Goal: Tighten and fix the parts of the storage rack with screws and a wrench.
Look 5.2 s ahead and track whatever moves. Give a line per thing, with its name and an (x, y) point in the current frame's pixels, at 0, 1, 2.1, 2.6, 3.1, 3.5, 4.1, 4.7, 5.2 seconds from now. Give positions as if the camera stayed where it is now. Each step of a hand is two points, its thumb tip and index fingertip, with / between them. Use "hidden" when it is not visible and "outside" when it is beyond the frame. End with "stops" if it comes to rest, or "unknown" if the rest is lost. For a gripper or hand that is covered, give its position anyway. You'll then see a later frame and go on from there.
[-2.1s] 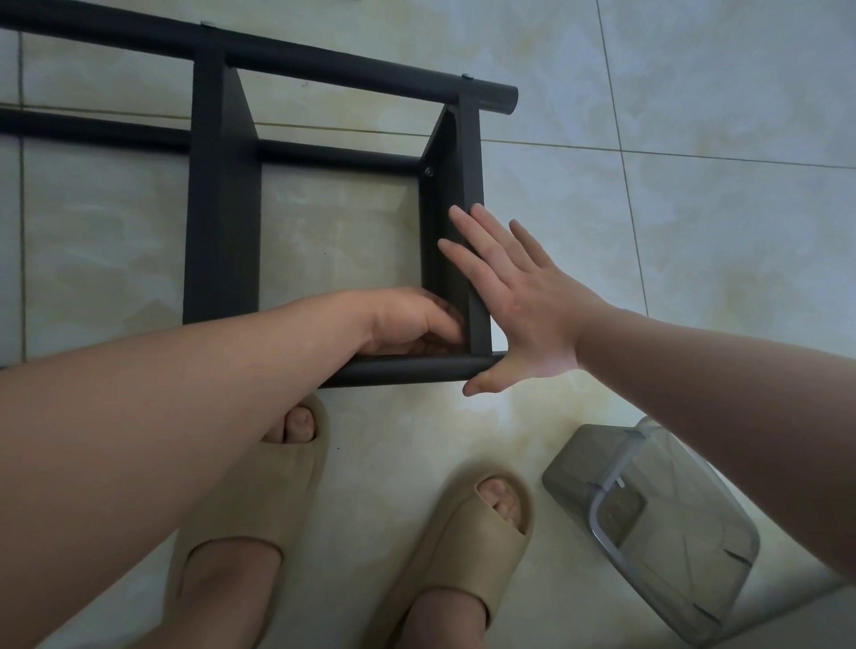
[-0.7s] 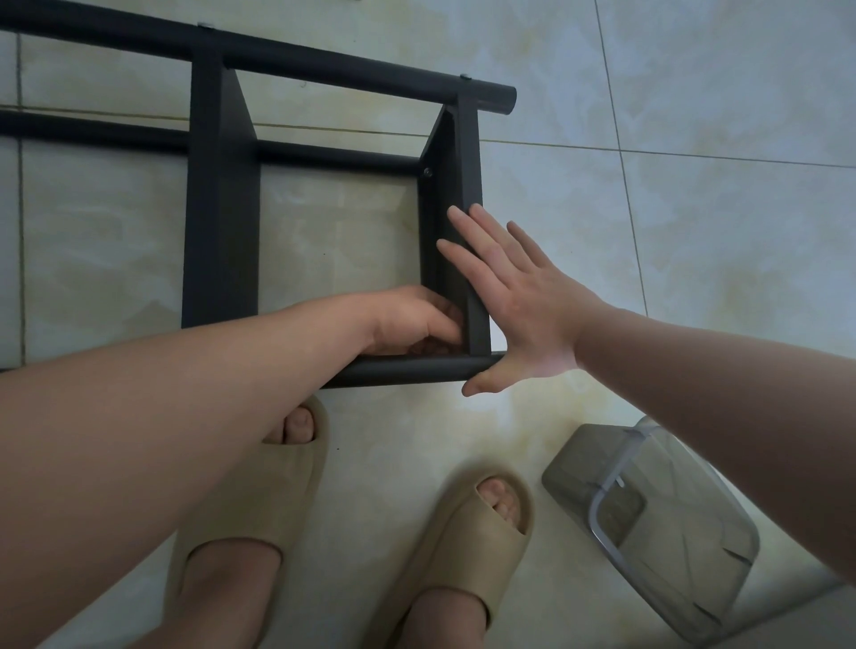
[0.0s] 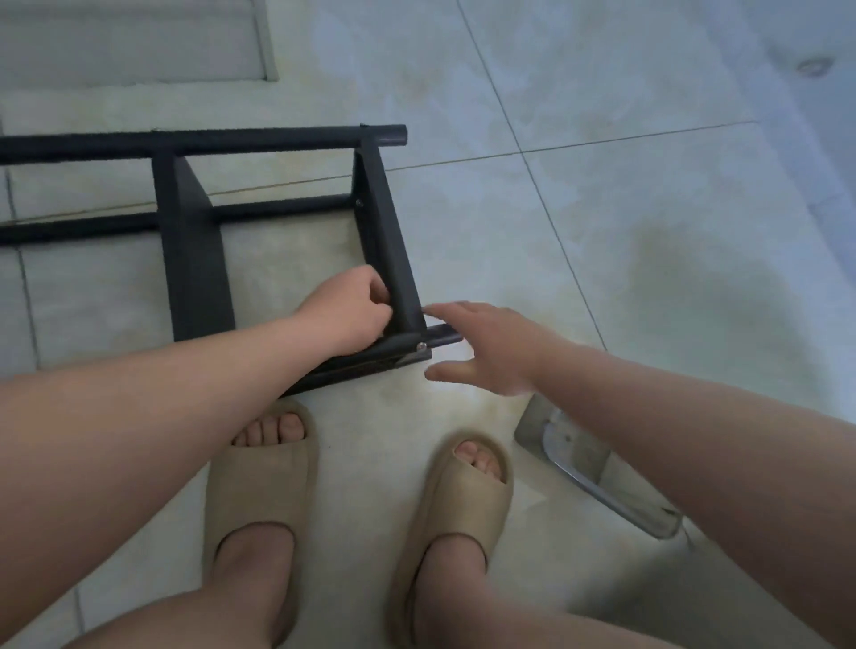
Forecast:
black storage rack: (195, 254) (220, 215) (220, 215) (220, 215) (220, 215) (220, 215) (220, 215) (220, 215) (228, 236)
small silver wrench: hidden hidden (687, 347) (825, 571) (557, 571) (399, 367) (355, 314) (353, 342) (379, 358)
translucent gray plastic container: (595, 468) (642, 430) (604, 442) stops
left hand: (385, 306)/(386, 300) (568, 414)/(568, 420) (523, 323)/(511, 325) (587, 604)/(629, 490) (476, 538)/(517, 553) (344, 356)/(366, 363) (340, 321)/(338, 326) (332, 342)/(333, 348) (368, 356)/(368, 355)
right hand: (425, 371)/(420, 304) (579, 424)/(583, 412) (724, 344)/(714, 350) outside (601, 581)/(629, 622) (475, 355)/(462, 360) (418, 263)/(380, 254) (426, 333)/(393, 290) (379, 343)/(374, 247)

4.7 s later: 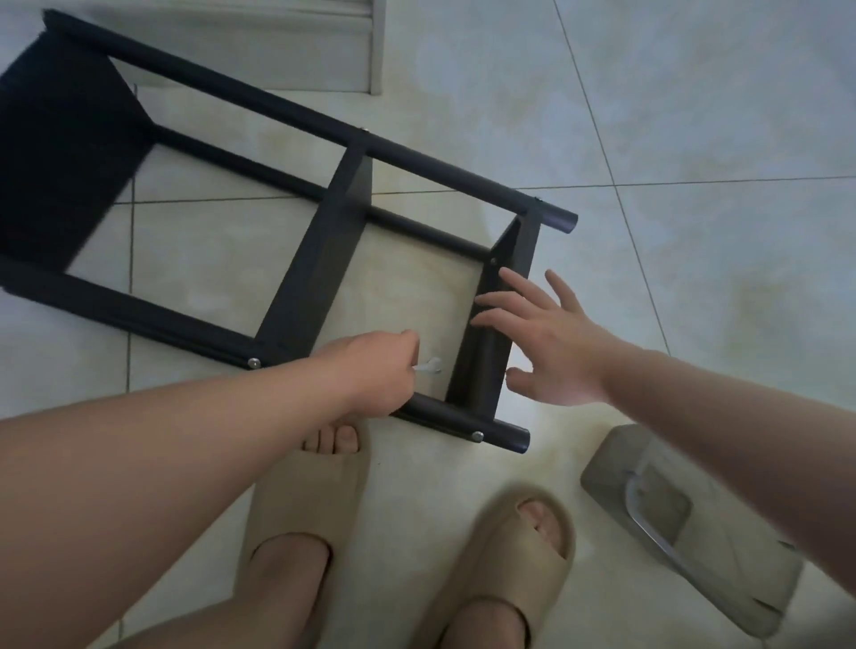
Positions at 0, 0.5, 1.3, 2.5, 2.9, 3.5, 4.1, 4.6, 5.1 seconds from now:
black storage rack: (318, 261) (332, 250) (338, 258) (341, 280) (340, 281) stops
small silver wrench: (425, 367) (447, 385) (460, 386) (477, 378) (479, 369) (476, 375) (476, 373) (471, 379) (466, 386)
left hand: (405, 363)/(405, 370) (436, 381)/(437, 380) (449, 378)/(453, 377) (479, 377)/(477, 376) (483, 363)/(483, 365) (476, 367)/(476, 371) (477, 367)/(474, 369) (469, 372)/(468, 378) (456, 376)/(456, 384)
right hand: (502, 368)/(472, 317) (454, 371)/(457, 272) (465, 431)/(490, 282) (455, 448)/(485, 300) stops

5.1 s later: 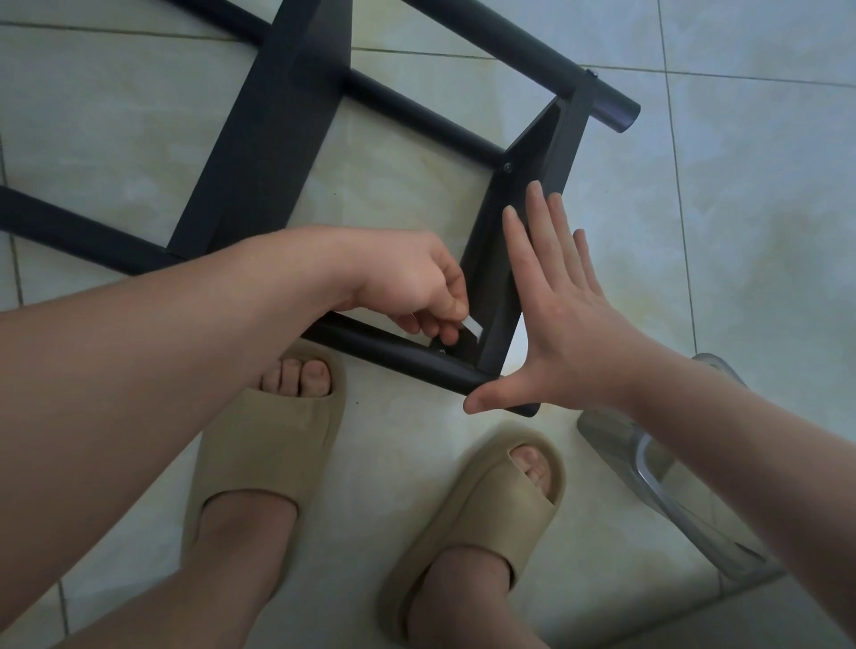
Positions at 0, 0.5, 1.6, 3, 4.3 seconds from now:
small silver wrench: (471, 324) (466, 345) (486, 286) (477, 305) (458, 326)
left hand: (458, 310)/(460, 321) (453, 347)/(447, 354) (490, 287)/(490, 282) (479, 288)/(472, 304) (443, 316)/(442, 328)

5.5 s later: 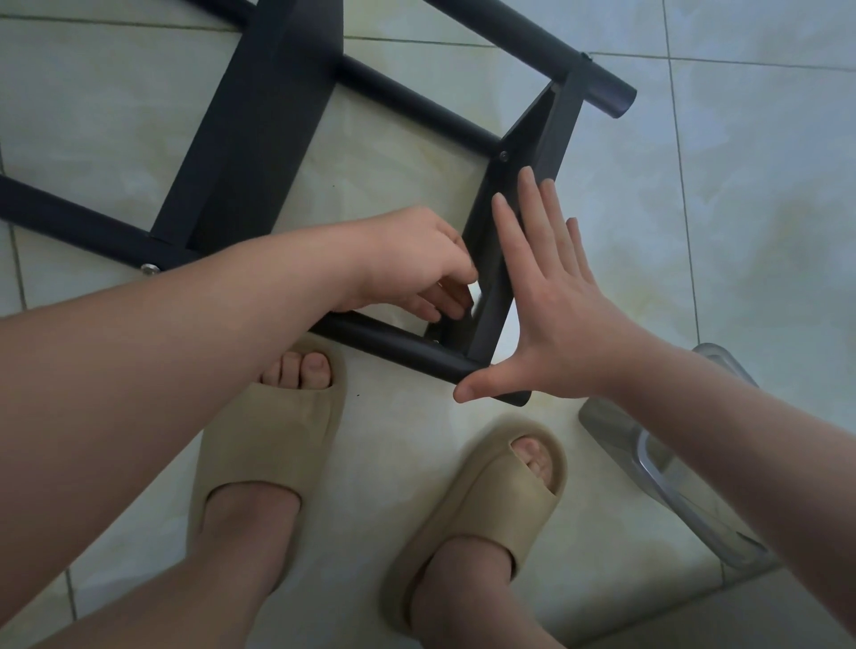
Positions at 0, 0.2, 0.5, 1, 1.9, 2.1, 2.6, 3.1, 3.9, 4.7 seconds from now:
small silver wrench: (475, 292) (475, 288) (479, 275) (479, 282) (472, 300) (468, 302) (462, 311) (454, 322) (467, 297) (476, 280)
left hand: (469, 273)/(474, 283) (477, 276)/(478, 283) (483, 262)/(480, 276) (483, 272)/(480, 274) (465, 287)/(467, 295) (459, 287)/(463, 297) (444, 293)/(449, 308) (434, 315)/(437, 329) (466, 274)/(475, 279) (482, 277)/(479, 277)

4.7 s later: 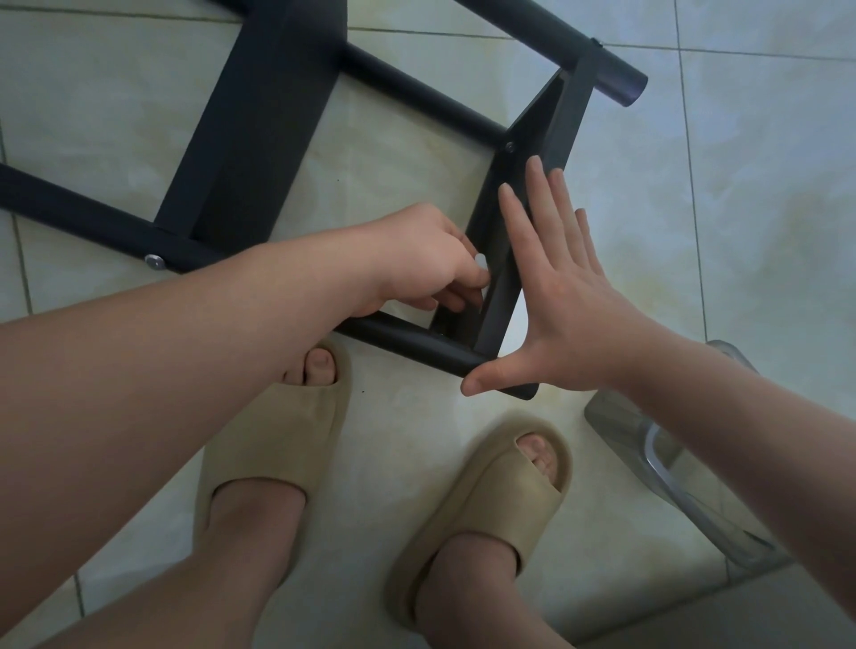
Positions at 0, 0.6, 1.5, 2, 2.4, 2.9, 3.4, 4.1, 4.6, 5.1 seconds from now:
black storage rack: (265, 114) (265, 113) (264, 114) (264, 113) (264, 113) (264, 113) (275, 78) (256, 164) (188, 66) (78, 127)
small silver wrench: (483, 276) (481, 281) (474, 296) (468, 305) (462, 311) (460, 322) (451, 179) outside outside (436, 194)
left hand: (489, 273)/(486, 273) (488, 280)/(485, 284) (467, 281)/(473, 291) (453, 289)/(462, 300) (443, 301)/(454, 315) (438, 325)/(442, 333) (442, 182)/(441, 196) outside outside (348, 214)/(345, 175)
right hand: (446, 384)/(498, 187) (448, 385)/(499, 186) (447, 385)/(499, 186) (446, 385)/(497, 186) (447, 386)/(497, 186) (449, 386)/(500, 187) (501, 246)/(531, 142) (541, 53)/(552, 40) (643, 9)/outside (587, 303)/(584, 236)

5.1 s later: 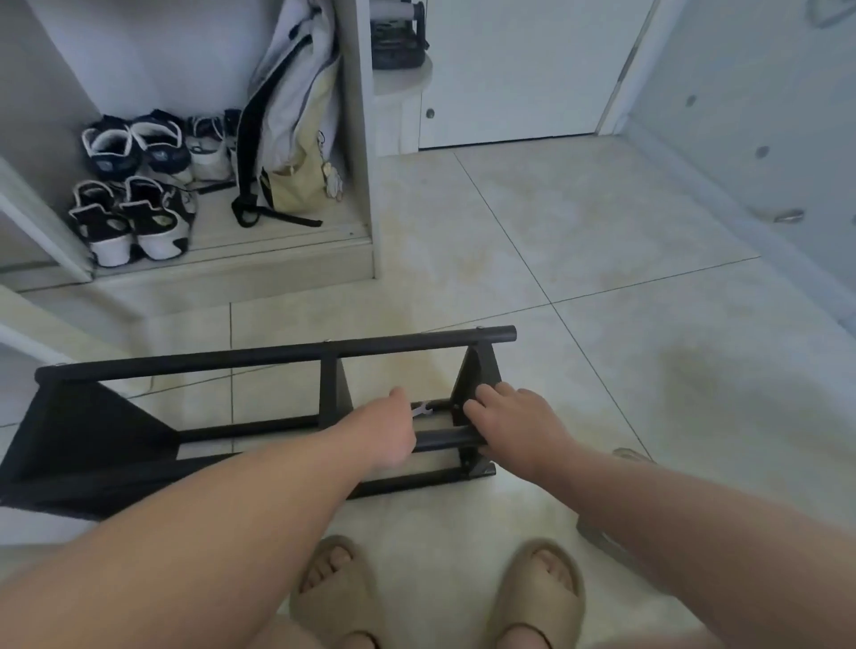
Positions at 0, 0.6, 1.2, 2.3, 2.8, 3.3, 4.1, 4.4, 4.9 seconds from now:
black storage rack: (328, 415) (286, 535) (255, 623) (270, 613) stops
small silver wrench: (420, 409) (369, 558) (349, 643) outside outside outside outside outside outside
left hand: (395, 421)/(393, 410) (336, 587)/(340, 555) outside/(320, 647) outside (454, 636)/(451, 629) (448, 631)/(449, 635) outside (449, 645)/outside outside
right hand: (480, 433)/(472, 411) outside/(441, 629) outside/(483, 578) stops

